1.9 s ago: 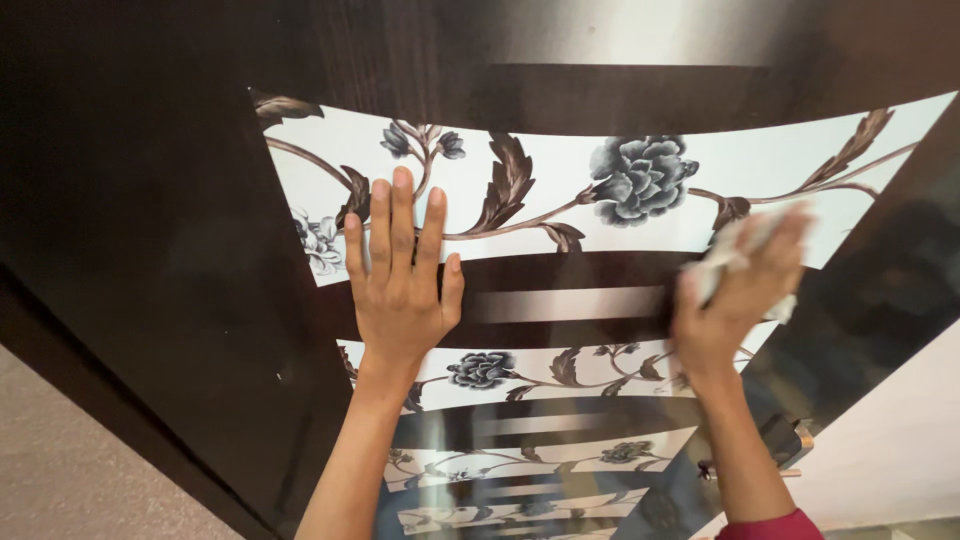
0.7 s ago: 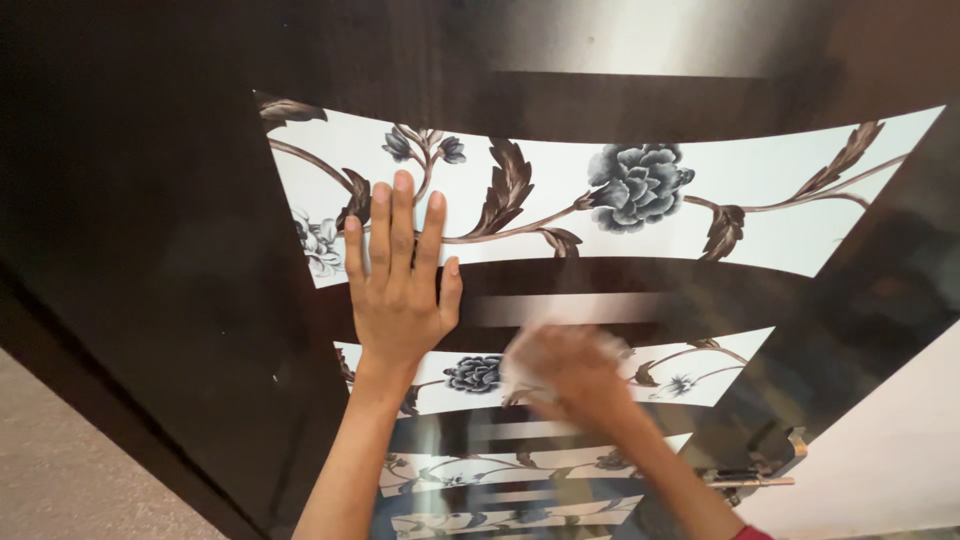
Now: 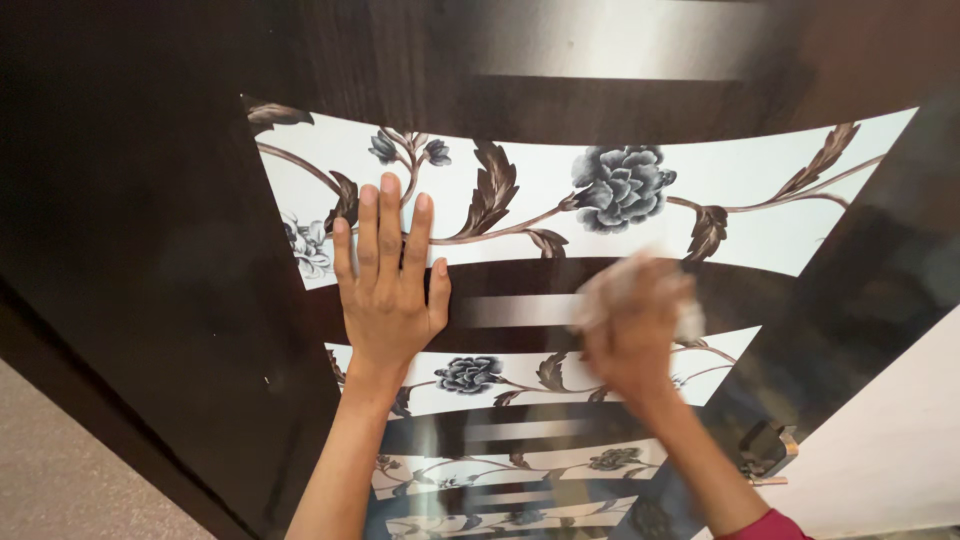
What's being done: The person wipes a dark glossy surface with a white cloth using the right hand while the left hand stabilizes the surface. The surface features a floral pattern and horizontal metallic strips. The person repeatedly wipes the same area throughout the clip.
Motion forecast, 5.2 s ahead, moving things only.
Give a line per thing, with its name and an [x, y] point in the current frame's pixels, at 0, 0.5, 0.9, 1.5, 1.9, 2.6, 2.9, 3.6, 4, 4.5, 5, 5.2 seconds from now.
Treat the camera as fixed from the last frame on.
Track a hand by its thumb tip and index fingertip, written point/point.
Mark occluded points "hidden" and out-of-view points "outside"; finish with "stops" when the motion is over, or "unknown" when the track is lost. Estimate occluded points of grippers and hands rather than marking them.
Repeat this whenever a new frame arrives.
white cloth: [638, 297] [582, 413] [541, 349] [619, 272] [697, 223] [707, 153] [515, 282] [550, 146] [521, 200] [606, 89] [775, 104] [587, 319]
right hand: [589, 325]/[593, 290] [566, 424]/[547, 398] [522, 365]/[525, 326] [571, 292]/[622, 243] [638, 239]/[685, 191] [633, 189]/[689, 124] [491, 307]/[468, 252] [503, 197]/[505, 113] [495, 241]/[478, 163] [540, 148]/[567, 55] [688, 138]/[751, 55] [563, 337]/[559, 293]

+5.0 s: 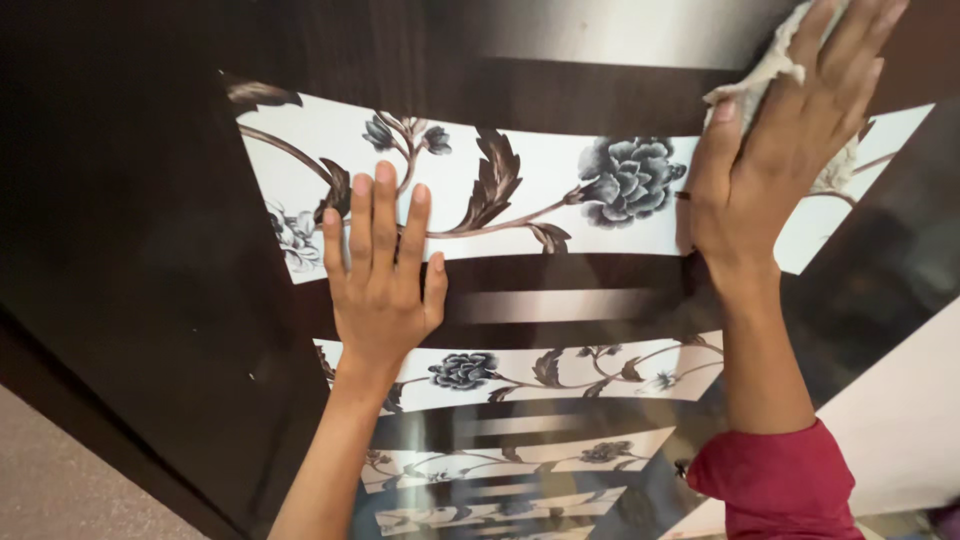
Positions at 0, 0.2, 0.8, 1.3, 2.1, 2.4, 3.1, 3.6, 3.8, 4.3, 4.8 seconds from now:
white cloth: [795, 98] [586, 316] [666, 247] [769, 139] [534, 211] [594, 276] [666, 286] [538, 374] [641, 246] [529, 355] [551, 335]
right hand: [701, 131]/[771, 44] [561, 334]/[558, 289] [620, 262]/[657, 218] [676, 182]/[733, 108] [500, 257]/[489, 186] [557, 296]/[541, 237] [613, 309]/[619, 262] [531, 378]/[498, 346] [585, 281]/[589, 230] [522, 358]/[490, 325] [539, 357]/[526, 331]

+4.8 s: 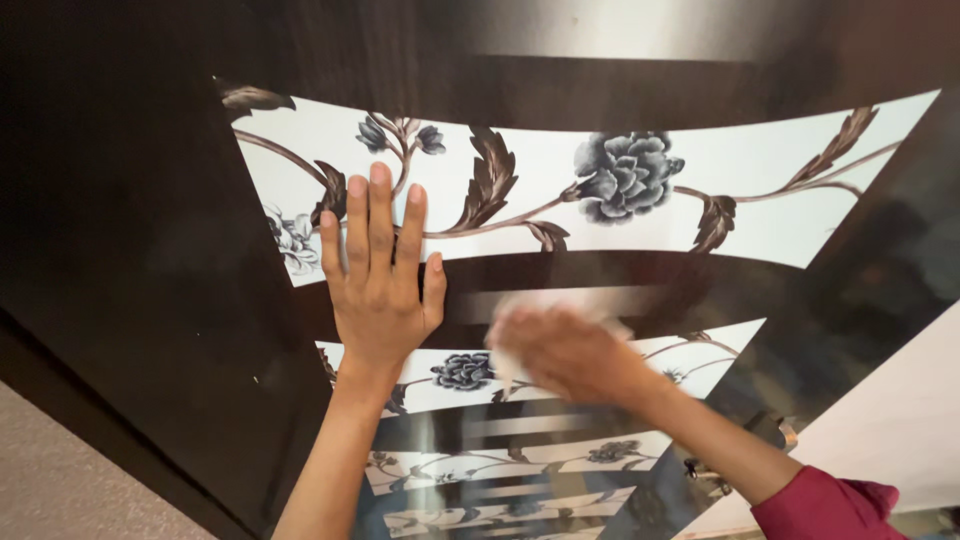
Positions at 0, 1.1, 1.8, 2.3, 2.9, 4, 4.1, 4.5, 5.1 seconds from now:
white cloth: [552, 337] [752, 169] [753, 101] [547, 306] [507, 387] [646, 92] [525, 271] [753, 144] [652, 301]
right hand: [541, 360]/[528, 334] [665, 219]/[711, 146] [646, 157]/[703, 68] [512, 328]/[495, 295] [499, 393]/[461, 368] [580, 169]/[599, 87] [509, 290]/[479, 242] [662, 195]/[699, 128] [600, 325]/[621, 283]

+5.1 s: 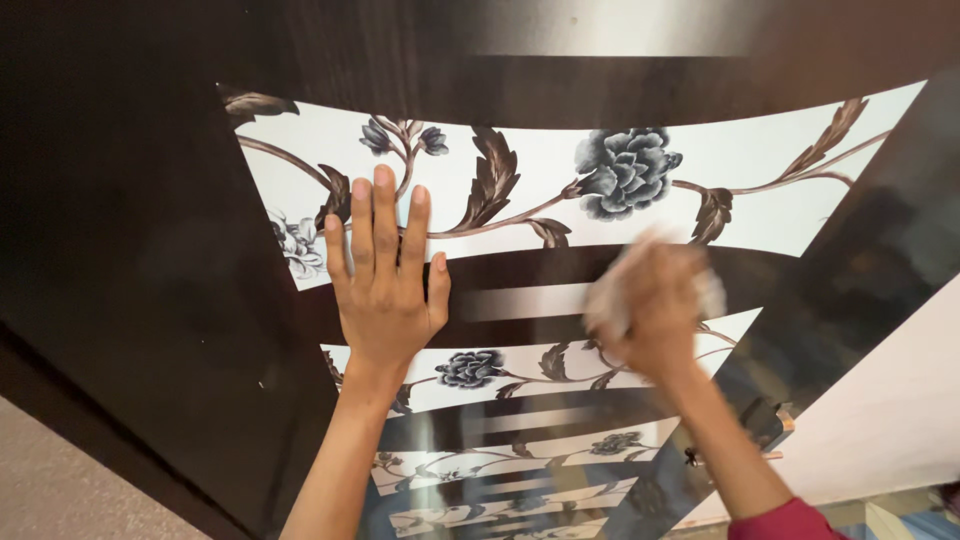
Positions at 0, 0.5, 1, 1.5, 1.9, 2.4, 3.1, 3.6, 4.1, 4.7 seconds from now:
white cloth: [654, 289] [537, 393] [675, 254] [664, 301] [519, 381] [664, 241] [610, 257] [658, 246] [573, 302] [533, 342]
right hand: [604, 315]/[624, 272] [510, 411]/[510, 360] [632, 268]/[679, 215] [618, 314]/[659, 270] [493, 391]/[492, 350] [615, 255]/[672, 202] [562, 279]/[598, 223] [599, 263]/[654, 210] [543, 317]/[564, 271] [500, 360]/[495, 312]

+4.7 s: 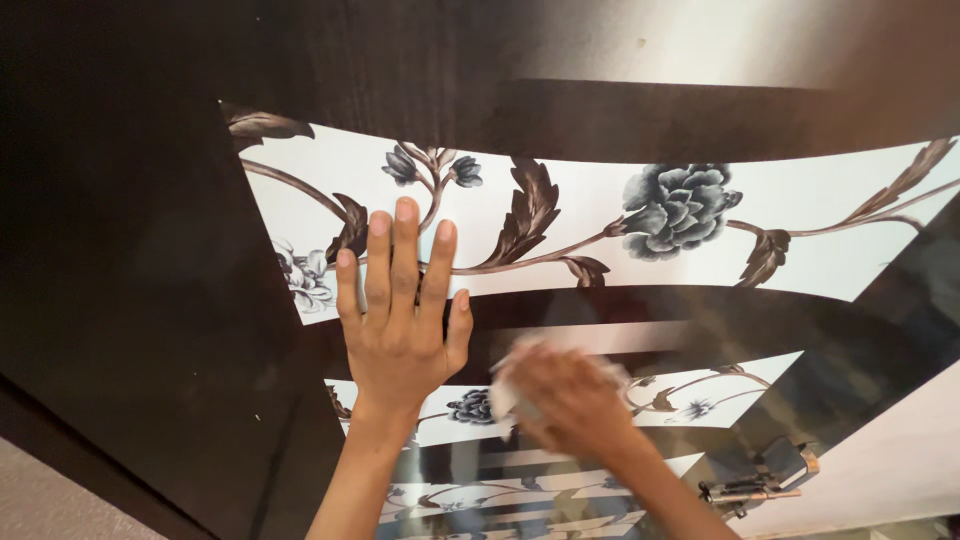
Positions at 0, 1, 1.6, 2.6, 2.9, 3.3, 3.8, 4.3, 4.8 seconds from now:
white cloth: [555, 384] [760, 271] [784, 221] [576, 351] [767, 228] [581, 347] [721, 184] [803, 152] [600, 339]
right hand: [517, 402]/[515, 350] [677, 282]/[767, 237] [696, 252]/[763, 184] [530, 379]/[521, 321] [686, 260]/[742, 186] [537, 383]/[535, 313] [646, 226]/[697, 151] [705, 203]/[763, 120] [554, 362]/[550, 310]

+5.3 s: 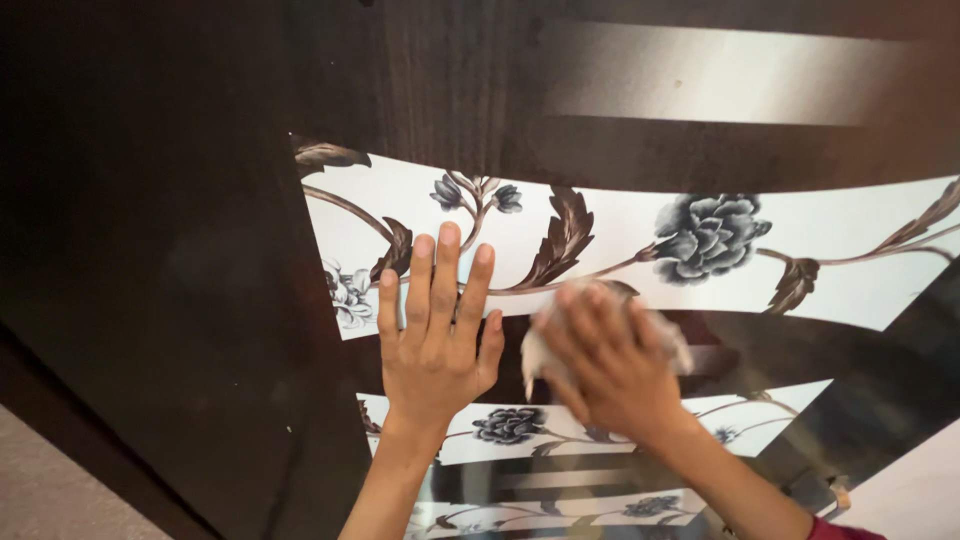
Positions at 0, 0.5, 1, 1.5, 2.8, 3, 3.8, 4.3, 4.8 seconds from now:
white cloth: [600, 336] [771, 213] [810, 190] [708, 268] [759, 233] [913, 141] [649, 204] [907, 159] [629, 366]
right hand: [554, 357]/[554, 298] [694, 258]/[748, 185] [714, 231]/[788, 152] [635, 307]/[670, 231] [686, 282]/[733, 209] [797, 185]/[903, 95] [576, 237]/[628, 157] [795, 197]/[908, 121] [571, 408]/[566, 345]

